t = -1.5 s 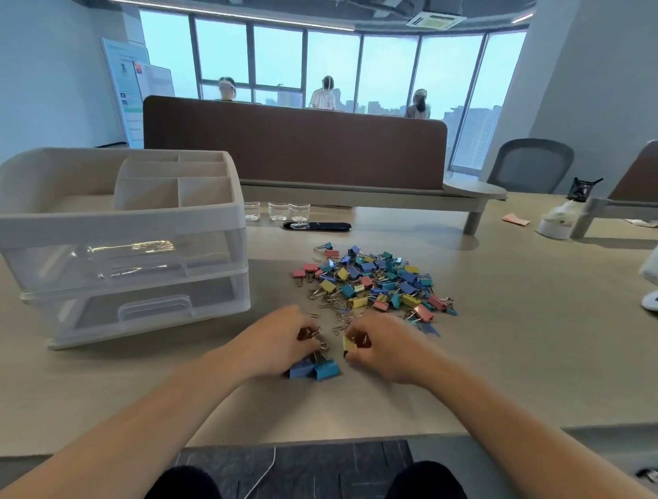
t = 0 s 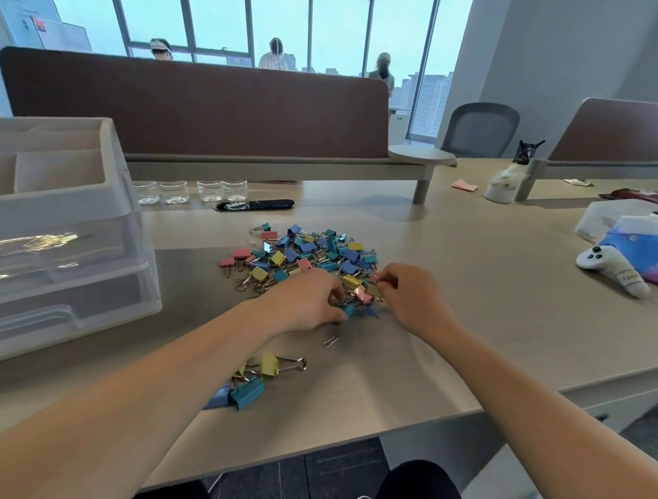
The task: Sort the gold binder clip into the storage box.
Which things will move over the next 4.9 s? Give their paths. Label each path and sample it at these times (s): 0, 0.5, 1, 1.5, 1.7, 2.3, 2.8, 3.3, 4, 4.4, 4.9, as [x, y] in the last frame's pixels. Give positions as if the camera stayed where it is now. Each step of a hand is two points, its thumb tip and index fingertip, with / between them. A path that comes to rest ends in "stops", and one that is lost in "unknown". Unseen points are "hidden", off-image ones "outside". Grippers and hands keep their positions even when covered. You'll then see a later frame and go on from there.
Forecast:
large teal binder clip: [347, 310] [344, 293] [338, 274] [336, 269] [334, 271] [335, 280] [343, 344] [341, 365] stops
large pink binder clip: [363, 295] [363, 294] [362, 295] [357, 294] [355, 294] [363, 318] [373, 345] [371, 363] stops
yellow binder clip: [375, 292] [381, 284] hidden hidden hidden hidden hidden hidden [397, 355] stops
yellow binder clip: [352, 282] [352, 282] [352, 282] [352, 282] [352, 282] [352, 282] hidden hidden [355, 280] [359, 285] [365, 293]
pink binder clip: [375, 281] [375, 281] [375, 281] [375, 281] [375, 281] [375, 281] [375, 281] [375, 281] [379, 279] [378, 276] [380, 263]
left hand: [349, 313]/[342, 296] [342, 290]/[359, 285] [339, 274]/[350, 274] [332, 274]/[346, 261] [331, 273]/[346, 261] [337, 282]/[342, 271] [348, 341]/[347, 338] [354, 347]/[354, 342] [357, 285]/[348, 275] [353, 277]/[349, 270] [343, 266]/[343, 264]
right hand: [383, 279]/[376, 286] [400, 282]/[373, 270] [366, 287]/[368, 283] [353, 290]/[372, 298] [348, 290]/[368, 295] [369, 272]/[376, 279] [374, 340]/[379, 338] [370, 334]/[371, 338] [390, 283]/[378, 268] [377, 283]/[371, 271] [374, 257]/[378, 261]

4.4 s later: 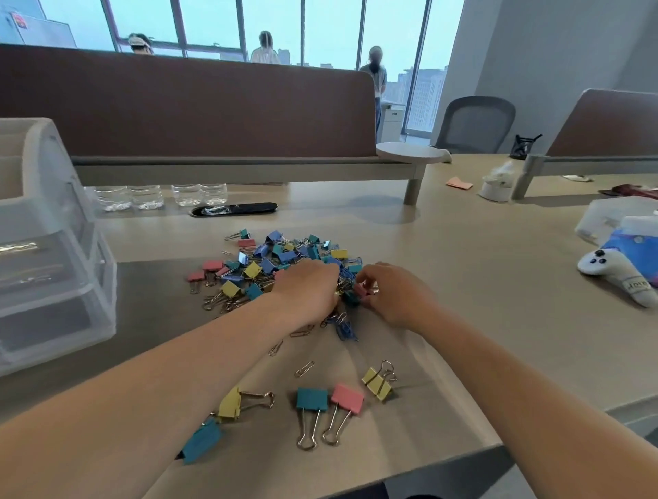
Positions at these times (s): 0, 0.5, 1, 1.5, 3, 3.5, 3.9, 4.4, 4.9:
yellow binder clip: [341, 303] [347, 312] [354, 322] [380, 362] [384, 366] stops
pink binder clip: [362, 289] [363, 277] [384, 315] [409, 360] [419, 378] stops
small teal binder clip: hidden hidden hidden [357, 303] [393, 344] [397, 349] stops
blue binder clip: hidden hidden hidden hidden hidden hidden [332, 280] [332, 280] [339, 264]
left hand: [335, 292]/[330, 283] [322, 280]/[323, 278] [363, 324]/[361, 312] [373, 340]/[383, 338] [386, 322]/[392, 321] [305, 287]/[316, 283] [302, 294]/[317, 273] [314, 295]/[315, 278] [312, 266]/[306, 263]
right hand: [361, 297]/[355, 283] [355, 271]/[360, 274] [374, 327]/[385, 320] [418, 334]/[402, 337] [427, 328]/[410, 335] [379, 303]/[368, 301] [350, 275]/[338, 275] [332, 278]/[331, 280] [337, 275]/[339, 255]

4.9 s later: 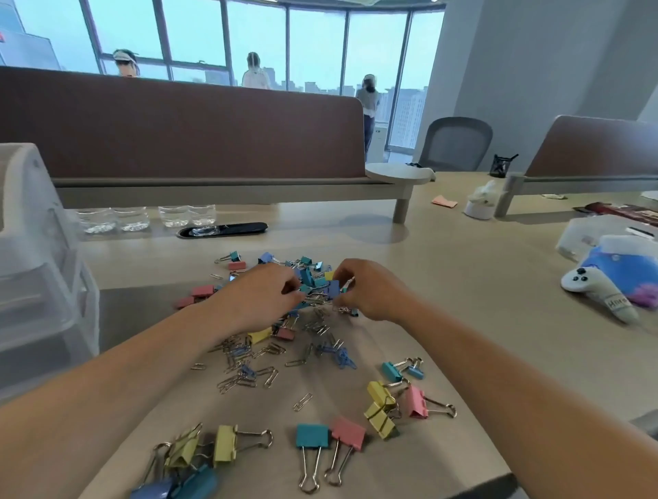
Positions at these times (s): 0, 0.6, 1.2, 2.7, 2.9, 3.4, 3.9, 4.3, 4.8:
blue binder clip: [334, 289] [396, 311] [420, 347] [430, 361] [430, 361] [430, 361] [430, 361] hidden hidden
teal binder clip: [305, 278] [355, 293] [378, 346] [391, 363] stops
blue binder clip: hidden hidden hidden hidden hidden hidden [364, 321] [396, 345] [403, 354]
left hand: [307, 292]/[301, 288] [359, 303]/[352, 306] [393, 350]/[385, 335] [334, 287]/[328, 283] [333, 279]/[329, 274] [331, 275]/[333, 272] [371, 327]/[369, 312] [403, 348]/[402, 329] [340, 318]/[356, 314]
right hand: [332, 300]/[334, 280] [398, 316]/[390, 302] [419, 331]/[412, 331] [352, 309]/[351, 306] [353, 304]/[354, 299] [359, 303]/[357, 310] [394, 328]/[391, 325] [425, 340]/[411, 339] [381, 330]/[382, 328]

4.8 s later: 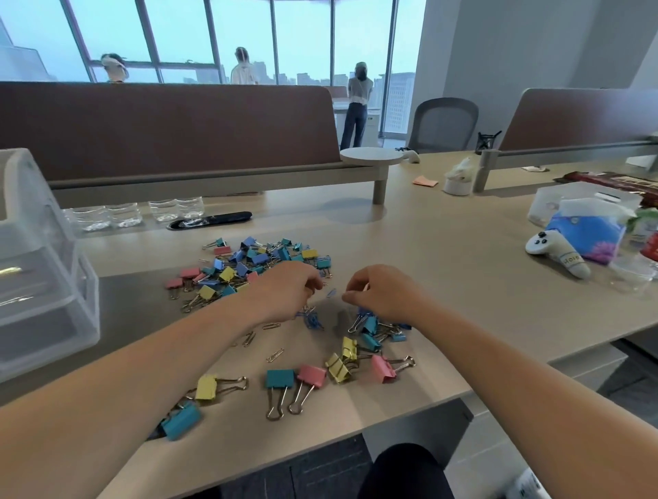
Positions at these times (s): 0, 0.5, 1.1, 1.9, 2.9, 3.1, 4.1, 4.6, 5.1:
bunch of blue paper clips: [311, 320] [311, 320] [319, 318] [329, 316] [322, 316] [313, 313] [306, 313] hidden hidden
left hand: [307, 284]/[323, 282] [293, 302]/[300, 301] [288, 304]/[295, 307] [310, 305]/[322, 303] [287, 303]/[314, 300] [281, 301]/[300, 299] [266, 303]/[285, 298] [217, 314]/[230, 313] [215, 336]/[216, 333]
right hand: [344, 293]/[347, 292] [312, 318]/[321, 306] [314, 313]/[311, 311] [338, 298]/[330, 300] [335, 306]/[322, 302] [318, 320]/[318, 309] [311, 309]/[304, 305] [284, 312]/[279, 310] [260, 325]/[261, 316]

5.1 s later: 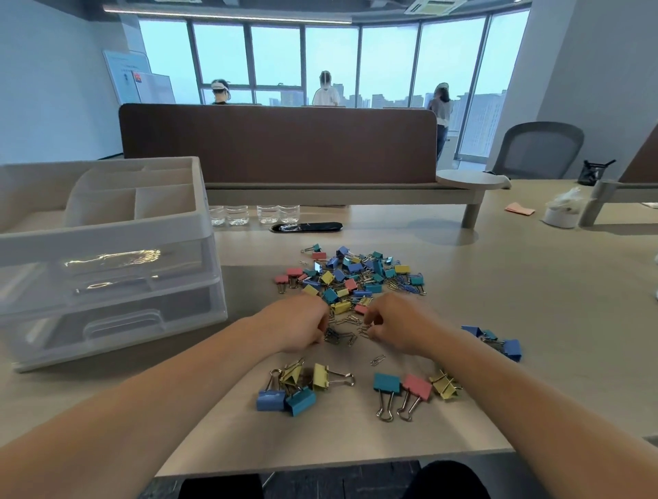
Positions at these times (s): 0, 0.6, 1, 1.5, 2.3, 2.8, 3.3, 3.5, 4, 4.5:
bunch of gold paper clips: [341, 335] [330, 334] [330, 334] [350, 335] [368, 330] [367, 332] [352, 331] [352, 333] [349, 338] [349, 338]
left hand: [322, 332]/[322, 329] [309, 314]/[313, 314] [311, 314]/[319, 309] [337, 334]/[339, 322] [378, 347]/[366, 319] [359, 325]/[362, 320] [325, 317]/[342, 311] [322, 317]/[347, 316] [315, 313]/[330, 313] [311, 309]/[333, 307]
right hand: [363, 329]/[362, 321] [341, 326]/[342, 326] [343, 321]/[341, 322] [367, 312]/[367, 314] [410, 312]/[405, 316] [373, 339]/[377, 321] [360, 331]/[361, 327] [360, 321]/[354, 319] [360, 314]/[341, 311] [353, 316]/[333, 322]

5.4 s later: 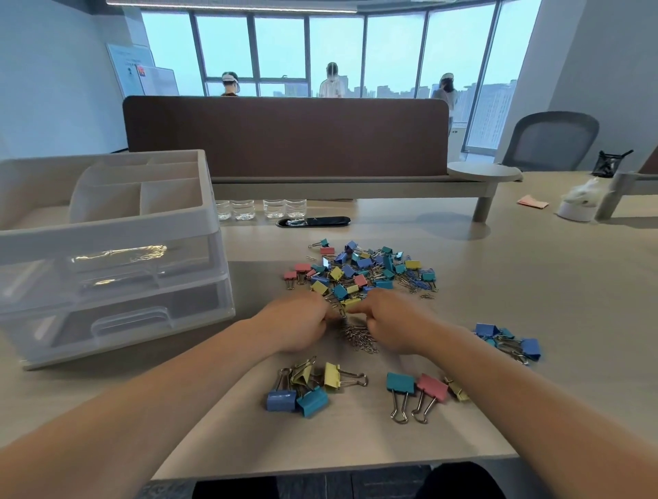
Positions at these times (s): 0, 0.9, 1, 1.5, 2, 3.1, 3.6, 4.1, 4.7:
left hand: [323, 315]/[336, 323] [346, 322]/[359, 317] [345, 318]/[359, 316] [337, 313]/[345, 314] [340, 314]/[345, 316] [362, 333]/[369, 315] [355, 333]/[358, 316] [348, 322]/[356, 324] [361, 338]/[352, 324]
right hand: [367, 314]/[340, 314] [379, 319]/[363, 322] [377, 319]/[367, 324] [366, 317]/[364, 319] [362, 317]/[364, 318] [419, 313]/[411, 317] [380, 335]/[384, 319] [366, 337]/[373, 336] [373, 338]/[376, 335]

